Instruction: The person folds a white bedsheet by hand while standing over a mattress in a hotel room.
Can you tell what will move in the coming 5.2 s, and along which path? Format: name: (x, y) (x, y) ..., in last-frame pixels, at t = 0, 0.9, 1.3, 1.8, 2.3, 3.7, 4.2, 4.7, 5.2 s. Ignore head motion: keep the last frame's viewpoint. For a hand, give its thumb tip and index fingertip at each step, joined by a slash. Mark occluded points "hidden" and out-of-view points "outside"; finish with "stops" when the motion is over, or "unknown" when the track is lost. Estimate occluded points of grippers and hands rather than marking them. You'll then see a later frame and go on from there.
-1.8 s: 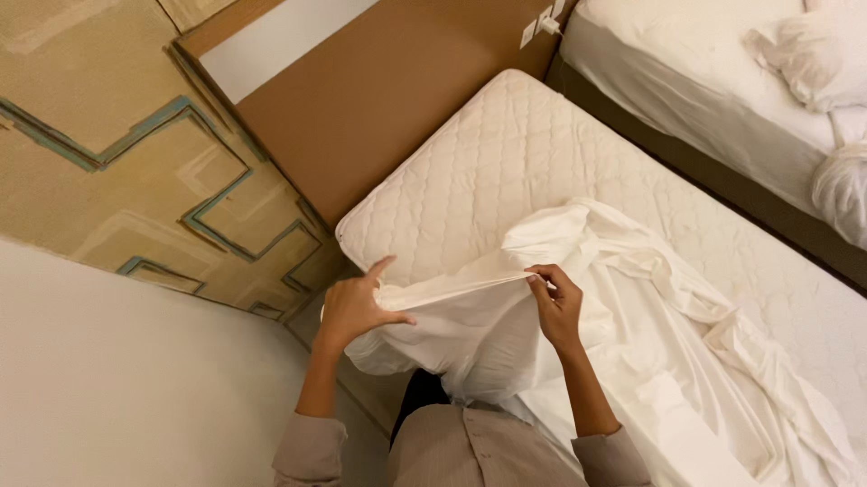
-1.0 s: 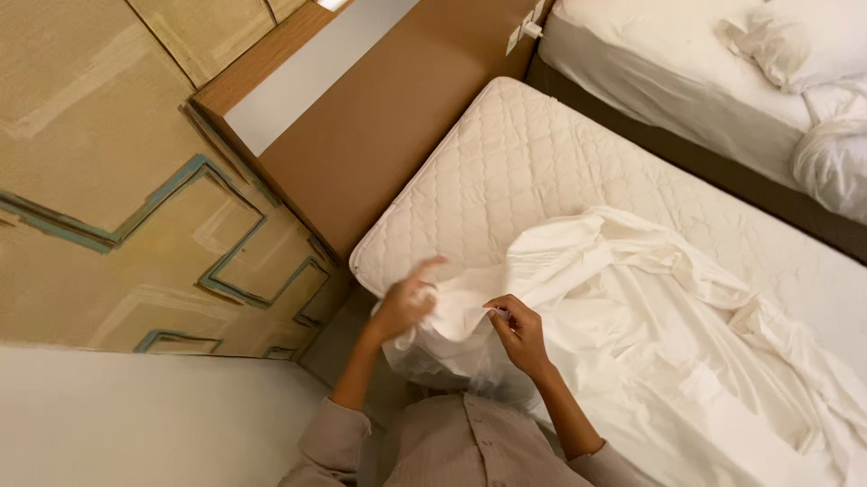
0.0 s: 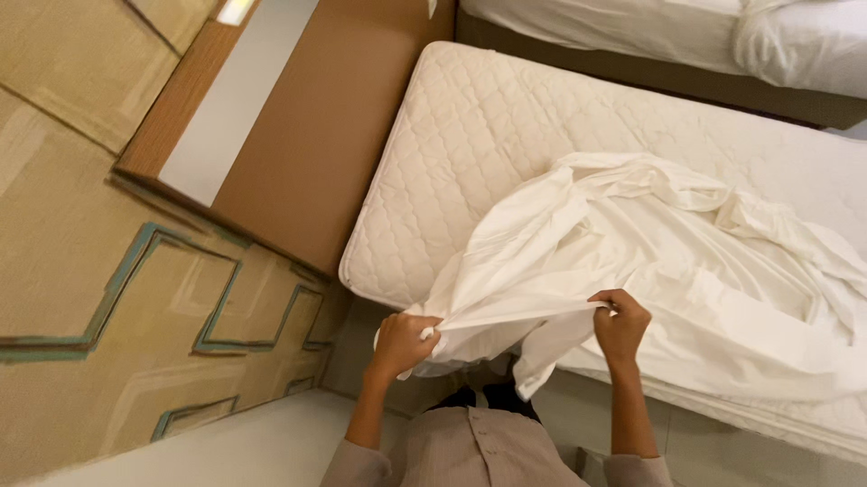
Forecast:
white bedsheet: (630, 273) (626, 269) (621, 266) (621, 265) (625, 266) (681, 274) (690, 278) (683, 279) (670, 274)
left hand: (436, 330)/(440, 324) (417, 341)/(426, 335) (405, 338)/(415, 329) (389, 315)/(400, 303) (390, 311)/(404, 302) (455, 343)/(438, 306) (445, 299)/(449, 281) (509, 329)/(502, 323) (474, 320)/(467, 322)
right hand: (605, 310)/(592, 302) (497, 271)/(501, 268) (497, 283)/(500, 286) (526, 275)/(524, 272) (538, 271)/(540, 275) (572, 301)/(573, 293) (550, 307)/(545, 307) (510, 322)/(507, 324) (513, 311)/(515, 304)

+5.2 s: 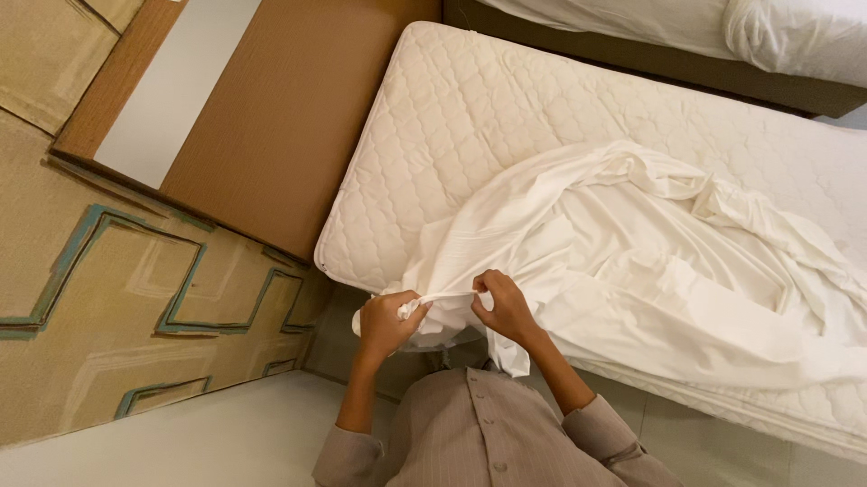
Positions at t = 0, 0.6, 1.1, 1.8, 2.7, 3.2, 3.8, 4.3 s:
white bedsheet: (623, 262) (616, 259) (606, 255) (583, 252) (583, 263) (597, 264) (618, 261) (647, 272)
left hand: (428, 305)/(423, 306) (397, 298)/(389, 308) (381, 290)/(376, 301) (367, 295)/(361, 306) (370, 301)/(361, 306) (378, 278)/(367, 283) (388, 292)/(378, 296) (442, 330)/(433, 328)
right hand: (473, 297)/(474, 290) (453, 302)/(452, 295) (458, 283)/(458, 270) (450, 286)/(446, 273) (437, 270)/(441, 272) (474, 306)/(475, 305) (476, 304)/(476, 303) (566, 276)/(567, 279)

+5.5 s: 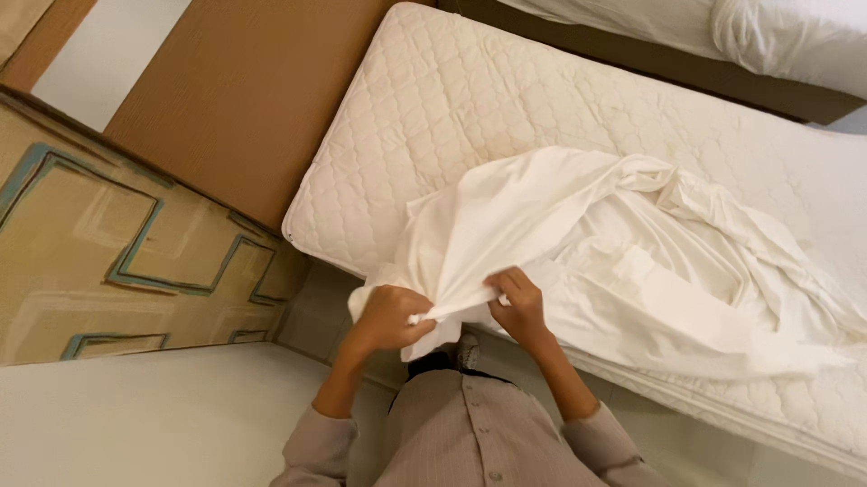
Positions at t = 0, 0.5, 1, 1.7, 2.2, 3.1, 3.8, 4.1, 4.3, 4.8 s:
white bedsheet: (603, 257) (594, 252) (585, 246) (581, 251) (576, 249) (567, 248) (541, 250) (544, 250) (547, 250) (533, 249)
left hand: (438, 324)/(418, 324) (356, 283)/(349, 288) (339, 275)/(330, 282) (340, 273)/(322, 281) (333, 278)/(316, 286) (349, 271)/(339, 275) (233, 257)/(214, 258) (230, 266)/(225, 269) (248, 276)/(245, 286) (403, 283)/(406, 247)
right hand: (488, 285)/(484, 285) (457, 285)/(456, 273) (419, 274)/(426, 243) (415, 275)/(417, 261) (438, 286)/(433, 280) (472, 281)/(480, 272) (487, 278)/(483, 283) (514, 266)/(507, 270) (503, 257)/(499, 262) (436, 260)/(434, 266)

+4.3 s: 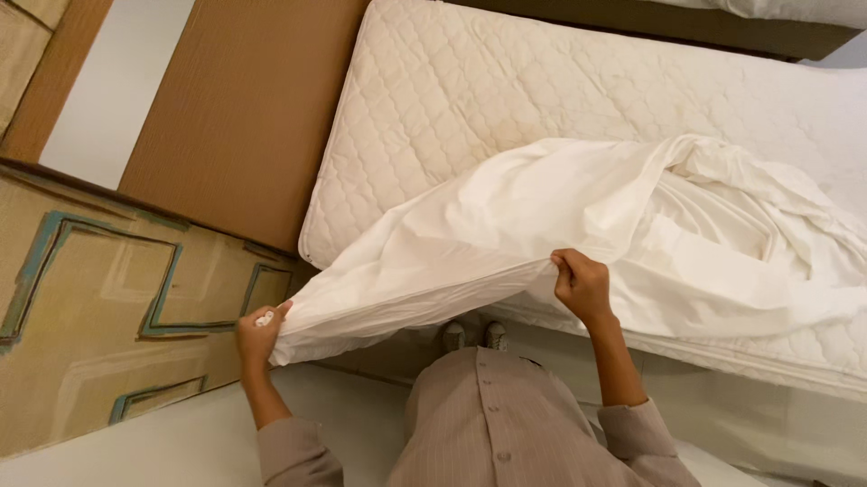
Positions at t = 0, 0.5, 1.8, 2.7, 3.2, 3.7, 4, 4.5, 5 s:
white bedsheet: (596, 241) (590, 245) (660, 245) (658, 238) (654, 236) stops
left hand: (287, 310)/(286, 321) (459, 298)/(452, 259) (500, 299)/(502, 298) (500, 297)/(501, 298) (490, 291)/(493, 291) (491, 294)/(494, 297) (490, 296)/(493, 298) (477, 292)/(480, 294) (472, 285)/(475, 288)
right hand: (554, 254)/(550, 260) (487, 268)/(486, 275) (560, 279)/(559, 276) (530, 270)/(528, 257) (544, 261)/(539, 260) (534, 269)/(533, 262) (537, 277)/(535, 255) (530, 280)/(529, 271) (537, 263)/(540, 264)

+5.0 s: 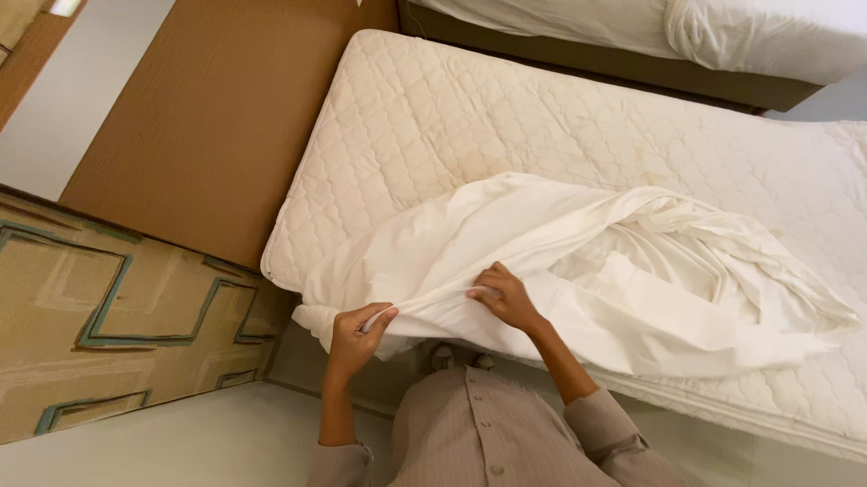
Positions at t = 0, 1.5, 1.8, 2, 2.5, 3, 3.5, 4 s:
left hand: (394, 312)/(398, 315) (488, 318)/(485, 290) (493, 318)/(494, 316) (473, 323)/(472, 323) (451, 320)/(452, 323) (455, 312)/(456, 316) stops
right hand: (467, 293)/(472, 294) (487, 305)/(488, 303) (490, 310)/(488, 312) (493, 318)/(497, 309) (487, 319)/(487, 304) (488, 313)/(489, 311) (495, 303)/(492, 293) (506, 295)/(503, 294)

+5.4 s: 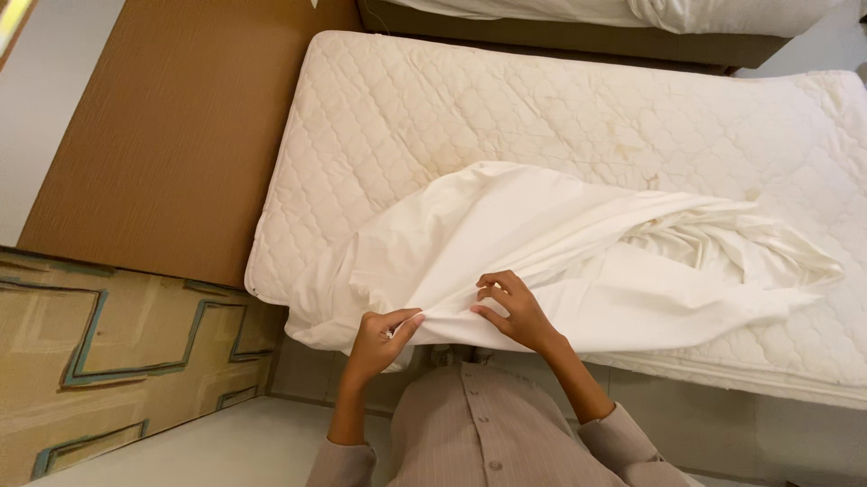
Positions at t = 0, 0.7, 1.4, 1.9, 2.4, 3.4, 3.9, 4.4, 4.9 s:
white bedsheet: (549, 262) (549, 262) (548, 262) (544, 263) (525, 253) (590, 284) (585, 269) (598, 272) (593, 274)
left hand: (420, 320)/(430, 316) (415, 321)/(422, 320) (409, 324)/(418, 322) (411, 327)/(418, 324) (382, 286)/(385, 285) (548, 335)/(556, 353) (536, 322)/(537, 331) (553, 328)/(558, 341) (534, 335)/(546, 341)
right hand: (475, 307)/(479, 300) (462, 320)/(465, 309) (493, 297)/(493, 298) (487, 296)/(486, 289) (487, 296)/(490, 297) (550, 335)/(553, 336) (549, 307)/(553, 302) (570, 337)/(564, 325) (552, 337)/(549, 327)

